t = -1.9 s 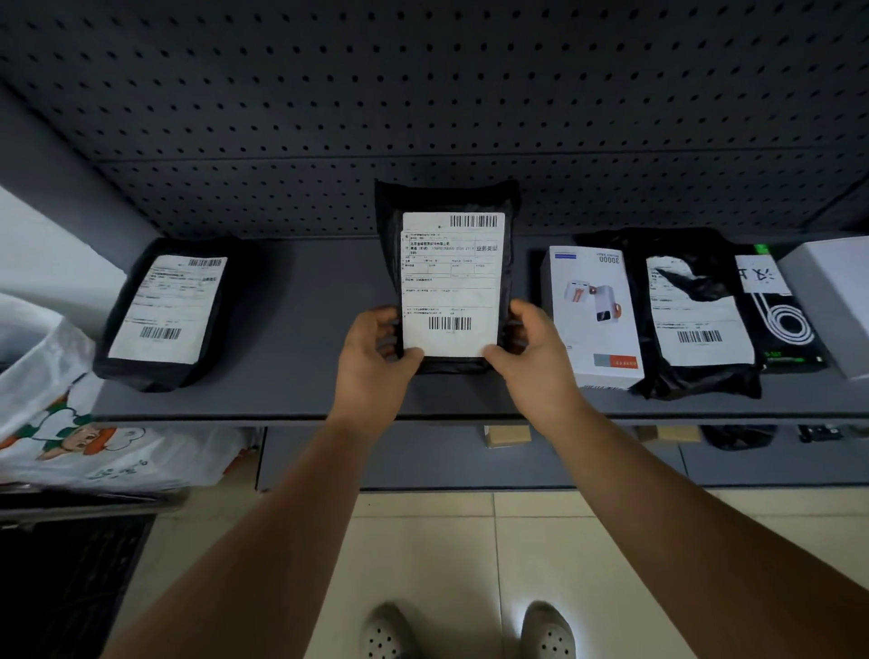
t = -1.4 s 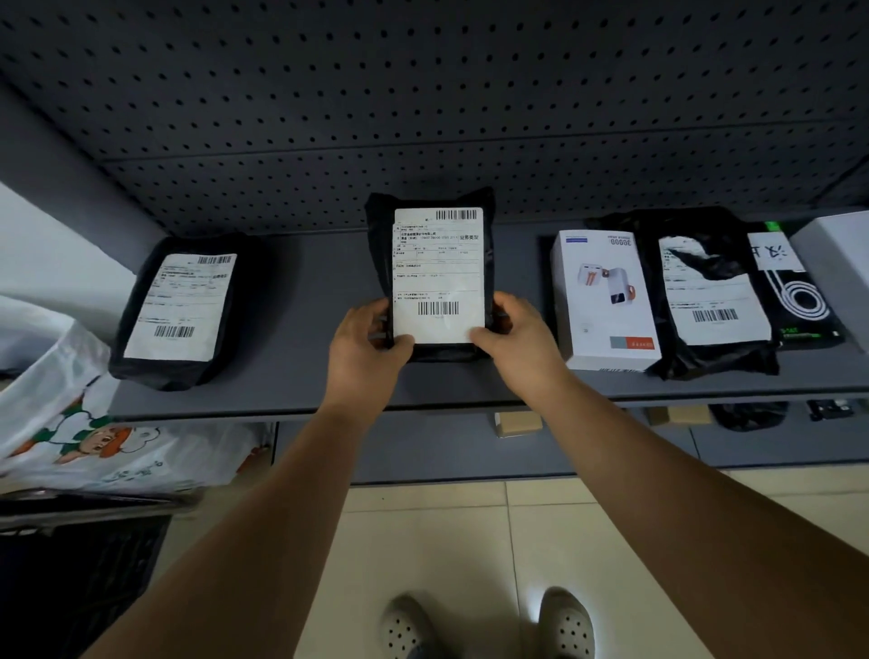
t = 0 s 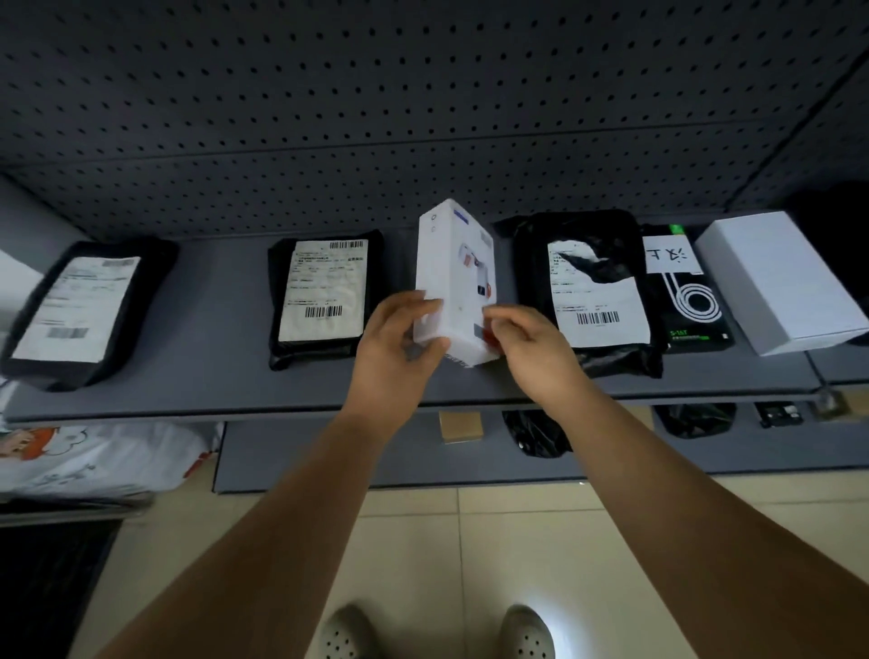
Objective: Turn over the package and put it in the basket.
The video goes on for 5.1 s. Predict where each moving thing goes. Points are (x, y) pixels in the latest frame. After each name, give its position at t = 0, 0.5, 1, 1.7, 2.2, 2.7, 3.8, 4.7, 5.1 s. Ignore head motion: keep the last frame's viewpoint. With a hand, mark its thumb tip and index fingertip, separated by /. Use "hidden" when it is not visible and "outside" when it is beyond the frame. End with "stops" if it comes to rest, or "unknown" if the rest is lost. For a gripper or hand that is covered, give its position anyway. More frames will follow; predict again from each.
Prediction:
white printed power bank box: (456, 283) (445, 277) (450, 286) (469, 305) (464, 229) (426, 253) outside hidden hidden
left hand: (443, 341)/(439, 304) (443, 338)/(443, 309) (424, 333)/(427, 299) (425, 268)/(421, 185) (408, 303)/(397, 300) (389, 314)/(390, 291) (775, 559)/(776, 418) unknown
right hand: (496, 320)/(479, 314) (482, 310)/(472, 291) (476, 319)/(475, 308) (535, 313)/(527, 274) (470, 312)/(488, 278) (467, 334)/(474, 288) outside unknown

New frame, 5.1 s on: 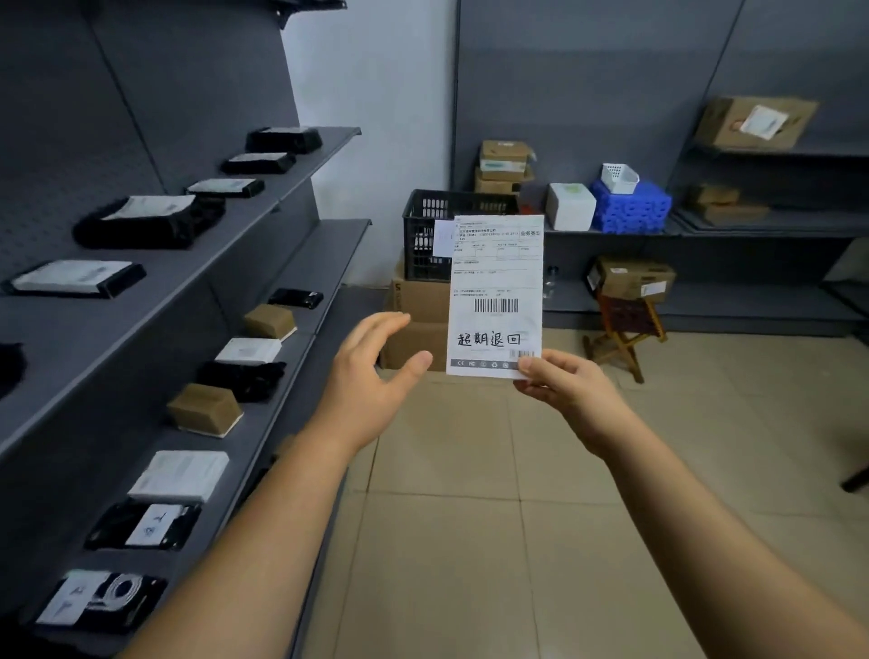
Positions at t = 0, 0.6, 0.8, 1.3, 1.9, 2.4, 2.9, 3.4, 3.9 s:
white printed power bank box: (496, 296) (510, 189) (494, 177) (473, 167) (473, 168) (445, 192) (425, 210) (422, 218) (421, 226)
left hand: (423, 355)/(412, 319) (473, 210)/(465, 199) (464, 198)/(457, 187) (448, 176)/(444, 169) (449, 177)/(446, 172) (426, 191)/(423, 187) (413, 192)/(409, 195) (413, 196)/(409, 199) (411, 199)/(407, 201)
right hand: (519, 365)/(505, 370) (519, 224)/(515, 231) (502, 204)/(499, 214) (477, 186)/(476, 196) (478, 180)/(477, 190) (452, 201)/(450, 205) (430, 218)/(432, 216) (428, 224)/(428, 227) (425, 230)/(430, 238)

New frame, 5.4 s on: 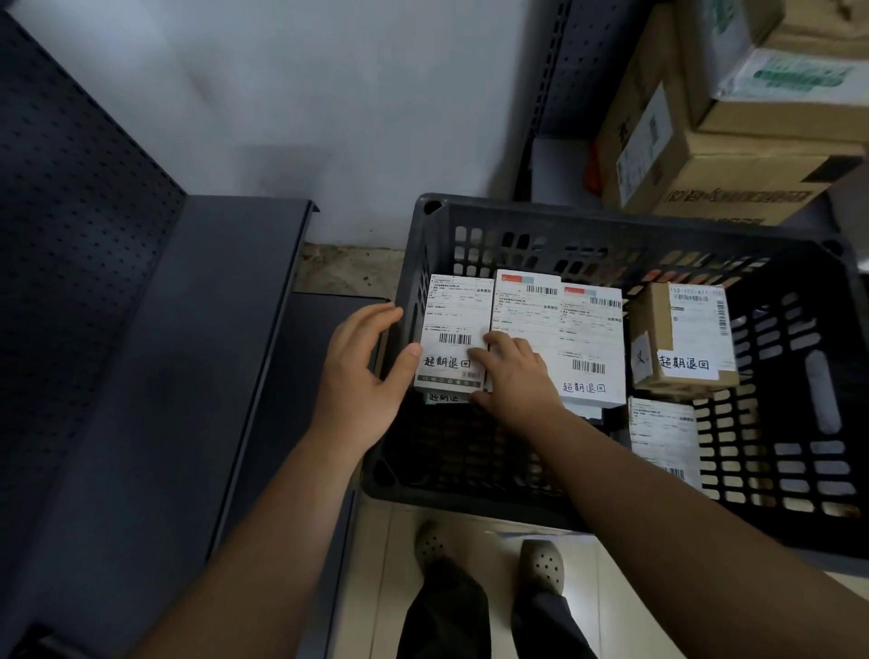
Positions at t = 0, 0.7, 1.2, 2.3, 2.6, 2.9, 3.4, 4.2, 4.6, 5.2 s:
white printed power bank box: (455, 333) (468, 354) (468, 354) hidden hidden hidden hidden hidden hidden hidden
left hand: (414, 345)/(401, 311) (415, 393)/(396, 338) unknown
right hand: (468, 391)/(470, 345) (513, 389)/(516, 341) unknown

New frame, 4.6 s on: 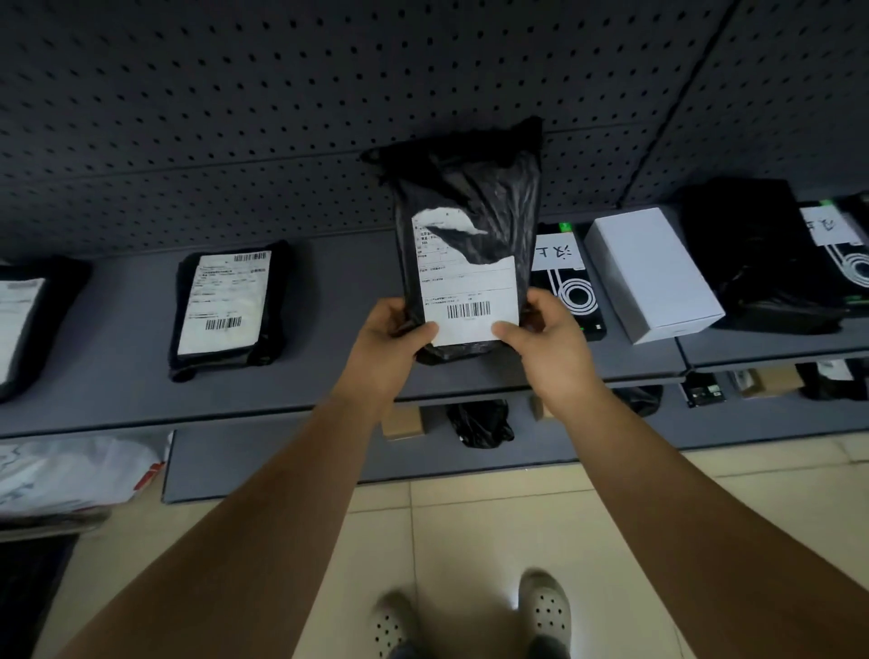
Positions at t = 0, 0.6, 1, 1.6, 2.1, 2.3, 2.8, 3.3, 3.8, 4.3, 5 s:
black mailer with torn label: (464, 245) (469, 230) (497, 258) (482, 224) (462, 274) (465, 280) (451, 287) (462, 283) stops
slim black cable box: (566, 280) (566, 280) (566, 280) (566, 280) (566, 280) (566, 280) (566, 280) (560, 280) (559, 269) (568, 271) (567, 252)
left hand: (433, 328)/(423, 313) (460, 322)/(432, 291) (413, 312)/(385, 283) (486, 337)/(454, 279) (421, 311)/(424, 300) (427, 312)/(430, 303) (419, 306)/(407, 295) (558, 335)/(542, 303) (579, 318)/(565, 288) (558, 324)/(572, 310) (563, 315)/(543, 281)
right hand: (493, 325)/(505, 297) (473, 290)/(476, 264) (504, 299)/(493, 283) (486, 281)/(478, 264) (513, 297)/(499, 292) (494, 304)/(495, 289) (477, 308)/(485, 277) (597, 328)/(590, 302) (597, 305)/(579, 298) (586, 308)/(576, 306) (607, 312)/(606, 286)

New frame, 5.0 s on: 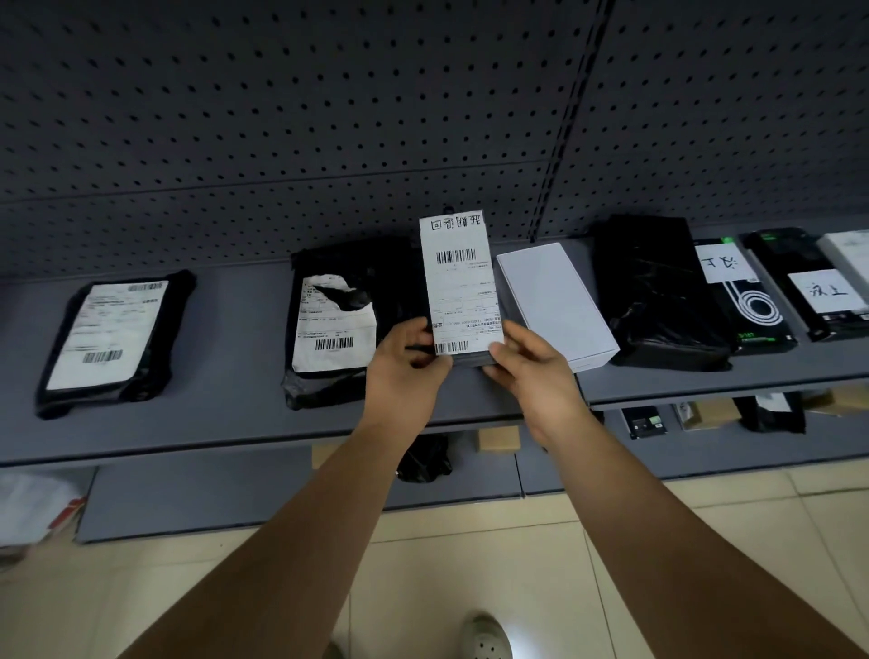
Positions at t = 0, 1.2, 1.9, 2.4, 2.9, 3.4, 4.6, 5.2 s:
slim black cable box: (460, 287) (451, 281) (480, 303) outside hidden hidden hidden hidden
left hand: (445, 352)/(427, 316) (404, 339)/(398, 321) (419, 326)/(422, 301) outside unknown
right hand: (493, 349)/(493, 322) (482, 352)/(481, 324) (503, 379)/(496, 365) outside unknown

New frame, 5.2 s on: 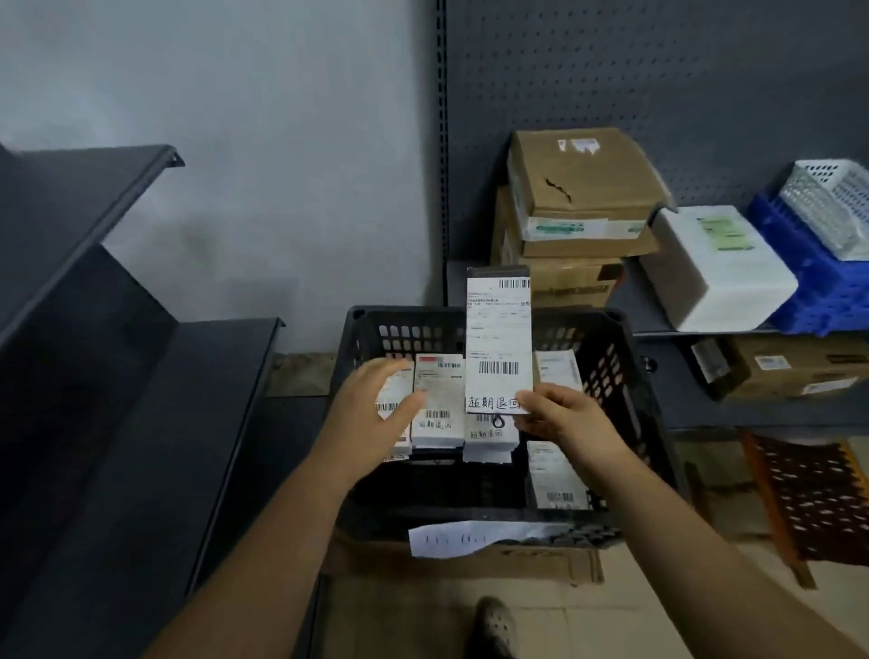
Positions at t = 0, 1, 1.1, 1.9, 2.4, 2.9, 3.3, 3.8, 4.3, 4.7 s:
slim black cable box: (498, 341) (389, 399) (388, 398) (351, 447) hidden hidden hidden hidden hidden hidden
left hand: (421, 391)/(411, 358) (330, 383)/(326, 368) (330, 385)/(326, 370) (214, 476)/(175, 438) unknown
right hand: (519, 394)/(509, 400) (397, 423)/(399, 431) (398, 421)/(402, 428) (299, 420)/(284, 382) unknown

